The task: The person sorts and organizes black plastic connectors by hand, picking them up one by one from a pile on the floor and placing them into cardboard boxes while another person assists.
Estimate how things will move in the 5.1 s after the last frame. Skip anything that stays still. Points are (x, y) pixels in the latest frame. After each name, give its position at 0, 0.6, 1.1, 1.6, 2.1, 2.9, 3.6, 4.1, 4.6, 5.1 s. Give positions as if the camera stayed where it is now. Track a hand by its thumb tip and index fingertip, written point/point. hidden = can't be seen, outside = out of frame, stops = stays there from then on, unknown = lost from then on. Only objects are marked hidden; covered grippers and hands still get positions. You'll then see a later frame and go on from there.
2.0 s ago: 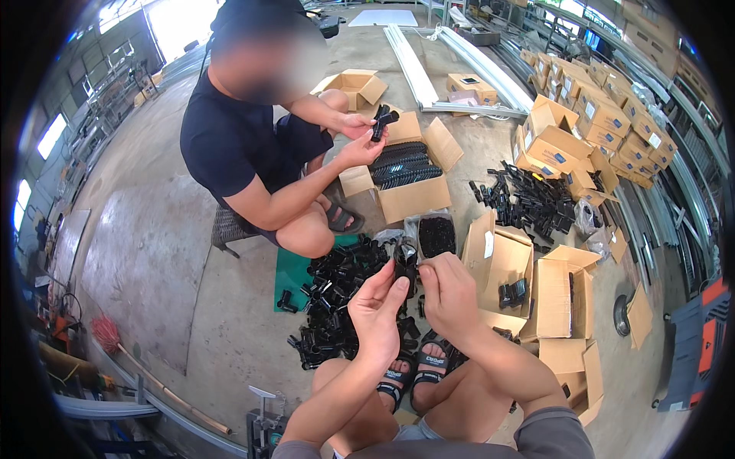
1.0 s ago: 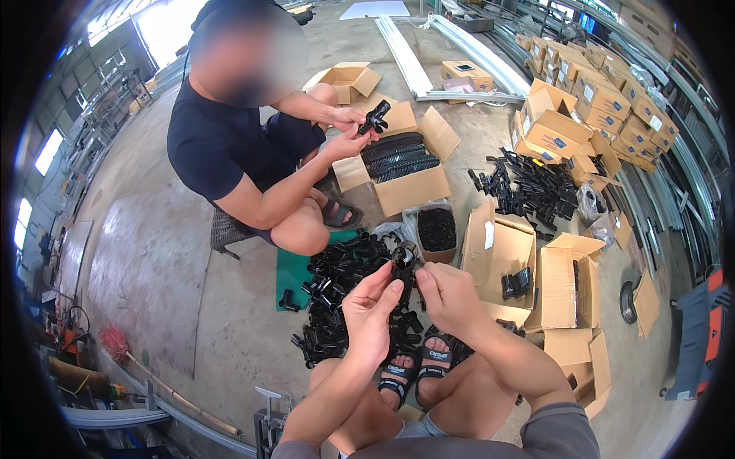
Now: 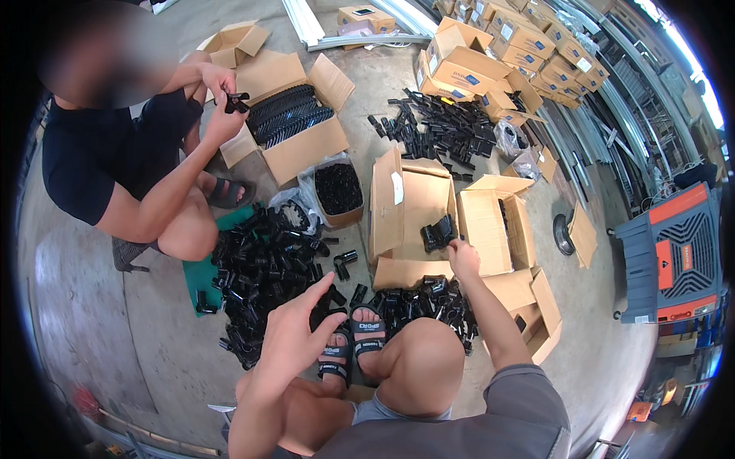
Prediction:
black pipe joint connector: (446, 228) (448, 228) (422, 234) (334, 270) (303, 248) (308, 232) (313, 254) (315, 268) (315, 279) (318, 281)
left hand: (339, 319)/(330, 275) (341, 319)/(333, 276) (353, 313)/(346, 266) (342, 286)/(335, 259) (319, 268)/(316, 252) (309, 269)/(306, 251) (323, 280)/(313, 253) (330, 294)/(320, 257) (331, 304)/(323, 274) (332, 306)/(321, 278)
right hand: (447, 247)/(453, 246) (442, 249)/(446, 243) (435, 232)/(435, 239) (317, 238)/(329, 253) (312, 255)/(311, 241) (328, 221)/(322, 224) (325, 249)/(316, 222) (326, 281)/(309, 240) (324, 293)/(311, 251) (328, 293)/(312, 244)

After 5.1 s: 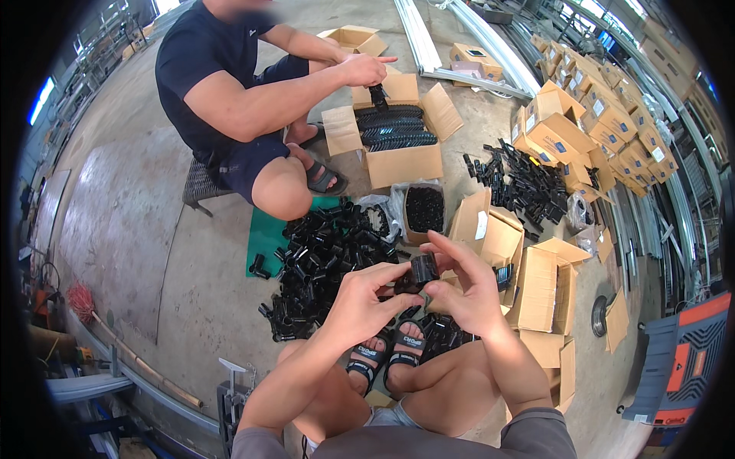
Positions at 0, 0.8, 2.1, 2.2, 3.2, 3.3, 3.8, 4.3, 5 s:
black pipe joint connector: (419, 273) (424, 275) (349, 255) (349, 255) (356, 252) (357, 249) (380, 247) stops
left hand: (416, 300)/(415, 273) (425, 302)/(412, 266) (348, 270)/(340, 232) (349, 269)/(340, 231) (360, 266)/(350, 227) (365, 261)/(358, 221) (377, 262)/(374, 218) (384, 269)/(380, 223) (381, 268)/(376, 230)
right hand: (426, 284)/(430, 239) (434, 282)/(434, 254) (418, 230)/(417, 227) (417, 230)/(417, 227) (418, 217)/(421, 215) (427, 202)/(430, 202) (390, 242)/(390, 233) (390, 251)/(394, 245) (396, 250)/(394, 245)

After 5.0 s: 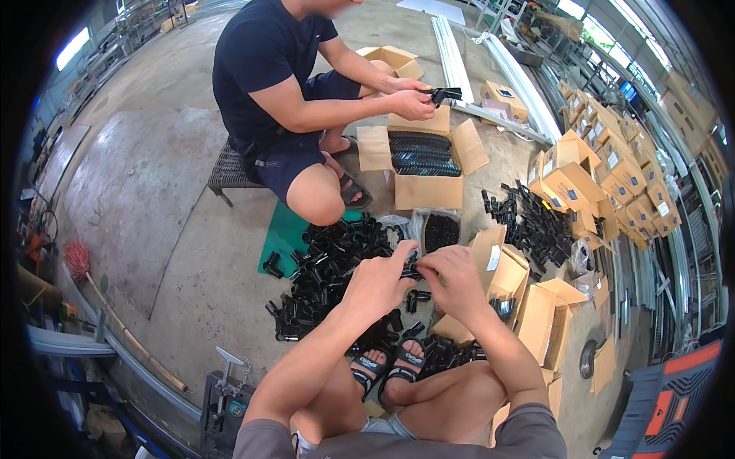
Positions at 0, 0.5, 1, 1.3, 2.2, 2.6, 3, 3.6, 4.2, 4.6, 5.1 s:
black pipe joint connector: (411, 267) (377, 235) (369, 236) (375, 235) (418, 246) (428, 249) (428, 252) (431, 251) (430, 254) (427, 253) (443, 291)
left hand: (408, 282)/(410, 247) (381, 246)/(371, 236) (369, 254)/(360, 239) (372, 252)/(363, 238) (405, 252)/(402, 246) (423, 264)/(418, 253) (427, 265)/(419, 253) (429, 270)/(420, 256) (426, 270)/(418, 257) (422, 273)/(413, 258) (441, 301)/(436, 284)
right hand: (426, 267)/(426, 262) (416, 243)/(415, 243) (390, 250)/(391, 249) (389, 248)/(389, 247) (444, 259)/(439, 249) (445, 265)/(445, 254) (444, 264)/(448, 254) (445, 260)/(445, 259) (443, 268)/(447, 264) (438, 271)/(444, 266) (453, 266)/(443, 275)

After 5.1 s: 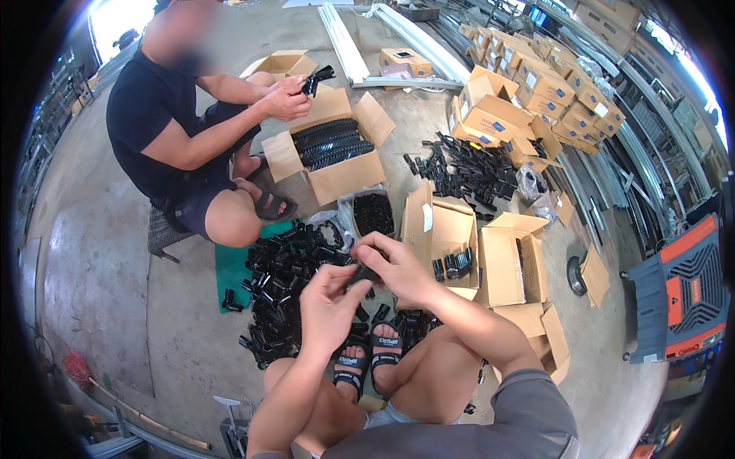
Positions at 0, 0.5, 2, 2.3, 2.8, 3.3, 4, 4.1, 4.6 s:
black pipe joint connector: (364, 274) (444, 308) hidden hidden hidden hidden hidden hidden hidden
black pipe joint connector: (464, 262) (464, 262) (462, 256) (468, 254) (358, 262) (333, 255) (344, 270) (341, 273) (348, 270)
left hand: (365, 285)/(355, 271) (380, 318)/(371, 282) (373, 311)/(369, 281) (380, 309)/(377, 279) (372, 273)/(383, 271) (357, 272)/(350, 244) (361, 287)/(347, 265) (361, 287)/(346, 265) (368, 287)/(357, 264)
right hand: (363, 247)/(361, 258) (443, 310)/(455, 309) (448, 269)/(460, 267) (461, 259)/(470, 257) (387, 279)/(366, 265) (353, 247)/(350, 234) (371, 259)/(362, 244) (372, 259)/(364, 241) (369, 251)/(366, 236)

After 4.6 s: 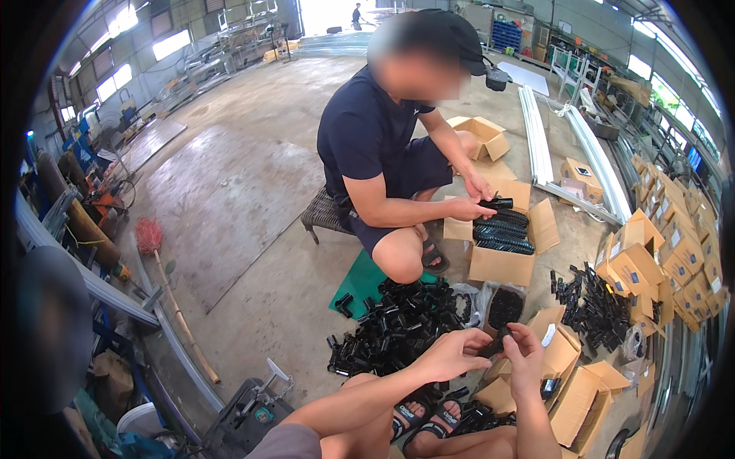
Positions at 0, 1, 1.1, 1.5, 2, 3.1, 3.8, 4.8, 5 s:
black pipe joint connector: (496, 343) (500, 350) (499, 351) (505, 351) (499, 350) (495, 349) (460, 340) (461, 325) (465, 330)
left hand: (486, 364)/(487, 342) (492, 367)/(496, 343) (491, 369)/(495, 344) (492, 370)/(497, 344) (487, 371)/(498, 340) (483, 370)/(492, 341) (450, 356)/(467, 321) (449, 341)/(464, 295) (451, 346)/(469, 297)
right hand: (506, 338)/(509, 325) (512, 341)/(514, 330) (508, 343)/(511, 328) (505, 359)/(519, 333) (502, 360)/(515, 333) (494, 358)/(507, 333) (502, 321)/(498, 319) (502, 304)/(503, 300) (483, 324)/(484, 318)

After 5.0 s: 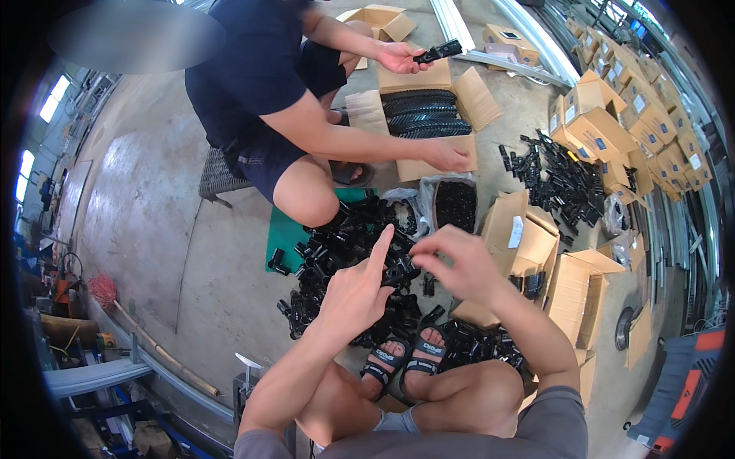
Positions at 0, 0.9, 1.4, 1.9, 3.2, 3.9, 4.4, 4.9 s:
black pipe joint connector: (399, 270) (406, 290) (346, 244) (351, 252) (348, 234) (359, 239) (402, 242) (433, 270)
left hand: (389, 292)/(388, 225) (399, 311)/(398, 275) (351, 265)/(343, 246) (348, 269)/(339, 250) (347, 251)/(340, 236) (355, 253)/(347, 238) (394, 261)/(388, 241) (427, 300)/(419, 271)
right hand: (420, 255)/(420, 246) (423, 293)/(423, 285) (439, 228)/(440, 227) (406, 230)/(407, 229) (400, 230)/(400, 230) (406, 224)/(406, 222) (441, 258)/(438, 242) (454, 287)/(459, 271)

